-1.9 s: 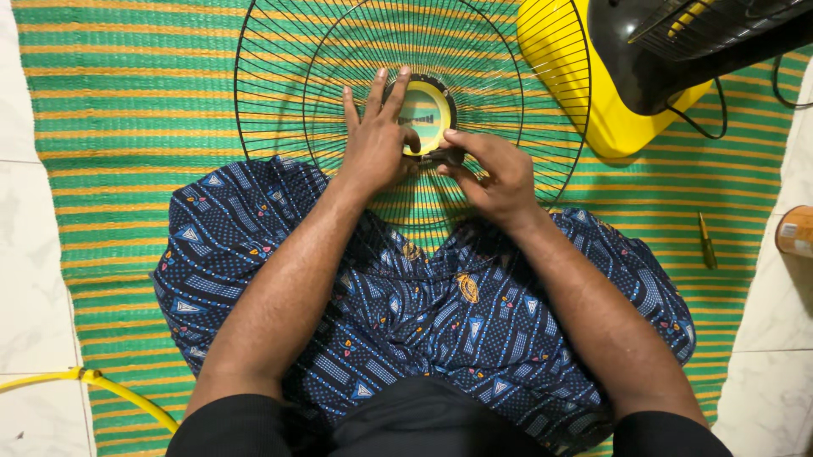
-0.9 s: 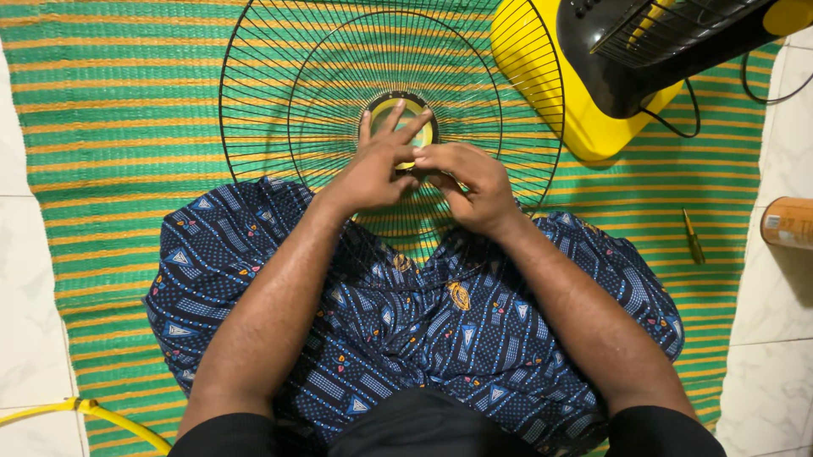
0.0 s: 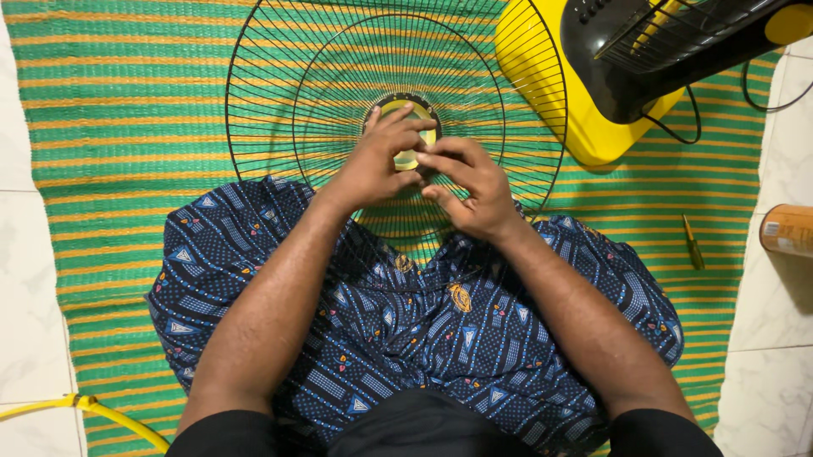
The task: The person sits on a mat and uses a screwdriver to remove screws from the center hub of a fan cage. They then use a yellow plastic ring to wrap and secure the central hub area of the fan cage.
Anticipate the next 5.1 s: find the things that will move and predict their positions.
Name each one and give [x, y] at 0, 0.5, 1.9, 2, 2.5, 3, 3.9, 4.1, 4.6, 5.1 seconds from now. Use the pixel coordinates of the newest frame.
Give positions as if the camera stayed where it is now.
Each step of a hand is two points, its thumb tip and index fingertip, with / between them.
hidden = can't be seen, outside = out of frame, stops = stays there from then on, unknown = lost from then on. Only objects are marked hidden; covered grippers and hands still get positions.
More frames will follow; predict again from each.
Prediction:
black wire fan cage: [400, 119] [399, 119] [377, 96] stops
black-handled screwdriver: [433, 176] [438, 176] [416, 162] [412, 163] [324, 197] outside outside outside [330, 219] [541, 186]
round yellow hub cap: [404, 135] [403, 133] [375, 104] stops
left hand: [423, 183]/[428, 156] [421, 184]/[439, 154] [396, 155]/[394, 149] [396, 158]/[389, 151] [337, 178]/[332, 164] outside outside outside [353, 204]/[341, 156] [512, 202]/[490, 129]
right hand: [431, 184]/[424, 159] [433, 181]/[424, 153] [421, 169]/[409, 148] [413, 172]/[404, 149] [370, 172]/[362, 159] [35, 338]/[17, 320] [39, 338]/[27, 318] [60, 338]/[22, 320] [431, 181]/[417, 150] [516, 174]/[500, 164]

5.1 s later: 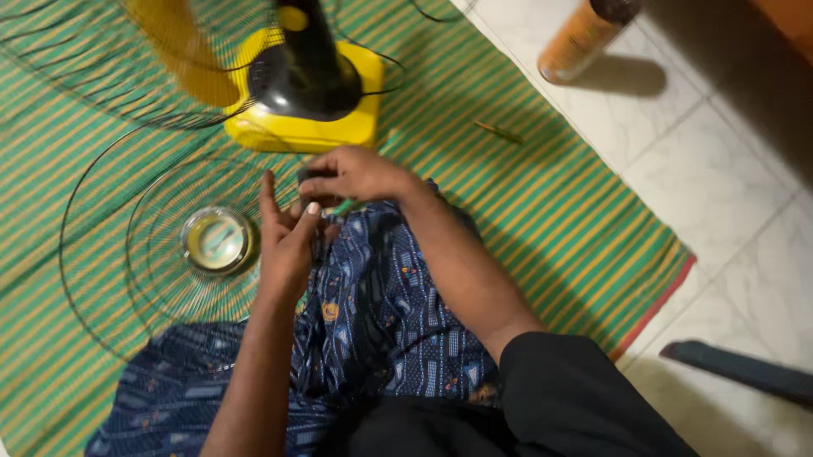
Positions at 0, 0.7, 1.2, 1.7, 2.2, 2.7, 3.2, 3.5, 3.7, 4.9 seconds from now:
black wire fan cage: [210, 239] [210, 239] [210, 239] [210, 239] [210, 239] [205, 202] [209, 196] [162, 234] [127, 273] [155, 340]
black-handled screwdriver: [311, 184] [481, 110] [472, 110] stops
slim yellow tester screwdriver: [500, 132] [500, 132] [498, 116] [118, 194] [194, 190] [195, 194] [182, 192] [181, 196] [165, 206] [160, 402]
round yellow hub cap: [216, 239] [216, 239] [216, 239] [216, 239] [216, 239] [215, 206] [219, 200] [174, 235] [146, 273] [174, 343]
left hand: [312, 209]/[265, 178] [228, 240]/[202, 223] [179, 274]/[163, 266] [137, 275]/[112, 269] [176, 256]/[143, 246] [156, 280]/[92, 312] [150, 289]/[129, 293] [81, 320]/[62, 326] [22, 381]/outside outside
right hand: [305, 187]/[304, 186] [507, 101]/[502, 87] [511, 97]/[522, 92] [216, 137]/[207, 112] [240, 164]/[242, 157] [233, 162]/[233, 154] [224, 150]/[223, 144] [218, 153]/[215, 146] [210, 157]/[203, 149] [180, 346]/[175, 347]

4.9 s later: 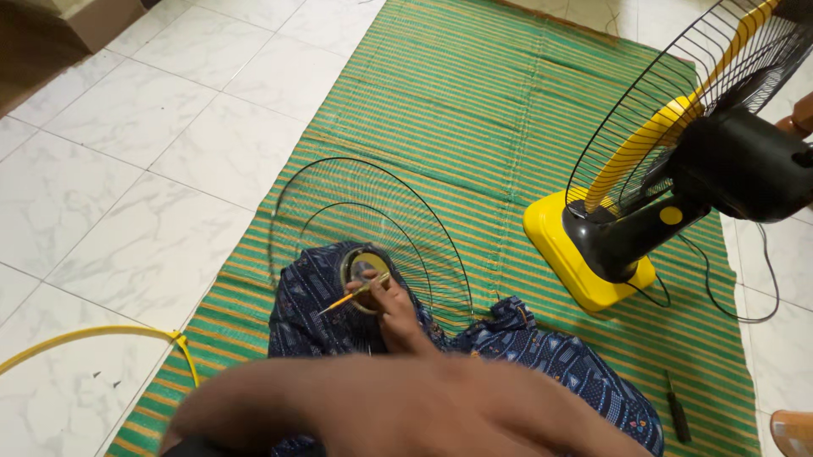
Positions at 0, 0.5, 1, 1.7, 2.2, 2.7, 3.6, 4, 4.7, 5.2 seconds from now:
black wire fan cage: [370, 260] [390, 265] [392, 264] [402, 255] [401, 255] [398, 256] [416, 261] stops
slim yellow tester screwdriver: [354, 293] [356, 291] [362, 289] [380, 277] [397, 279] [416, 266] [438, 248] [436, 247] [429, 242] [423, 238]
round yellow hub cap: [367, 273] [390, 276] [392, 276] [401, 266] [401, 267] [399, 269] [418, 279] stops
left hand: outside outside outside [626, 415]/[669, 413] [375, 216]/[367, 226] [342, 212]/[333, 212] [408, 259]/[400, 247] [406, 256]/[403, 249] stops
right hand: [374, 279]/[364, 275] [375, 279]/[367, 273] [380, 278]/[373, 273] [400, 271]/[393, 265] [406, 279]/[407, 270] [434, 262]/[429, 261] [443, 250]/[460, 231] [439, 251]/[452, 235] [427, 244]/[434, 226] [414, 239]/[423, 217]

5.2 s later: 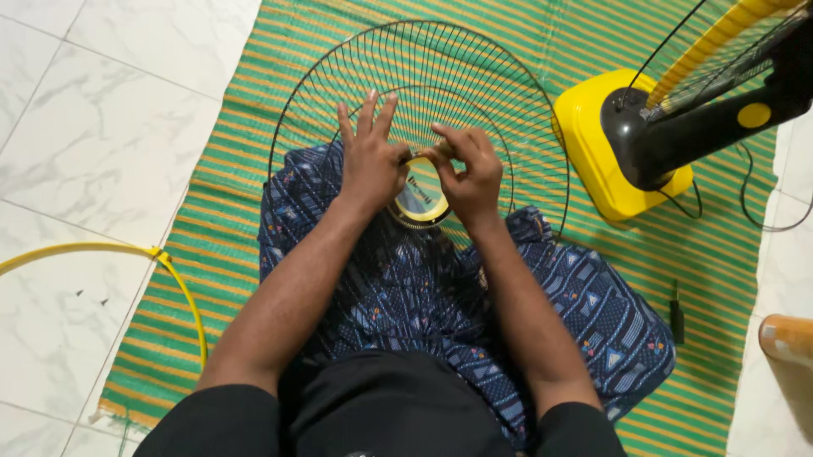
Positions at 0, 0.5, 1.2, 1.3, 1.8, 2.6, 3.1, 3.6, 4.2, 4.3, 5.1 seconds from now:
slim yellow tester screwdriver: [434, 152] [432, 164] [425, 159] [424, 159] [427, 158] [421, 160] [420, 161] [423, 162] [424, 157] stops
right hand: [422, 153]/[435, 124] [417, 164]/[431, 140] [425, 160]/[432, 134] [426, 160]/[430, 133] [413, 170]/[422, 135] [423, 157]/[426, 131] [421, 162]/[426, 135] stops

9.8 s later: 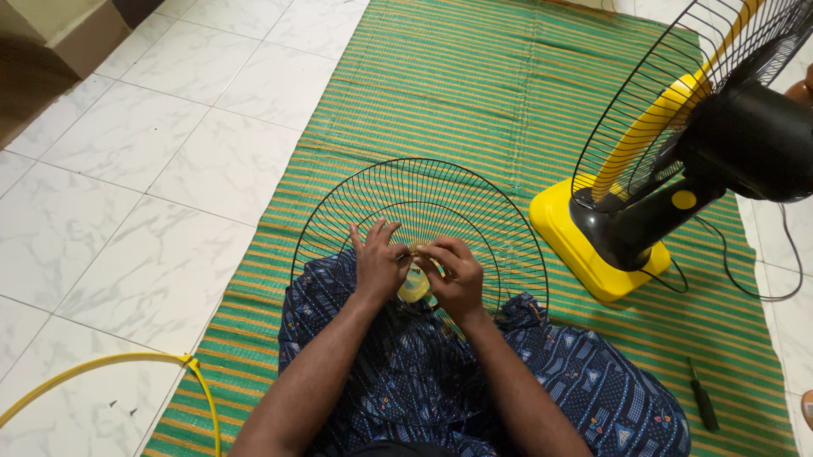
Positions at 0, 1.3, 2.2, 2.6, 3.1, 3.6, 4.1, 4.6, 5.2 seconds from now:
slim yellow tester screwdriver: [419, 251] [422, 252] [424, 251] [420, 253] [421, 255] [451, 247] [451, 248] [446, 251] [455, 250]
right hand: [418, 258]/[420, 246] [426, 256]/[424, 243] [425, 258]/[423, 242] [418, 264]/[419, 249] [418, 263]/[420, 243] [449, 248]/[450, 234] [450, 246]/[451, 230] [448, 248]/[448, 233] [444, 249]/[446, 238]

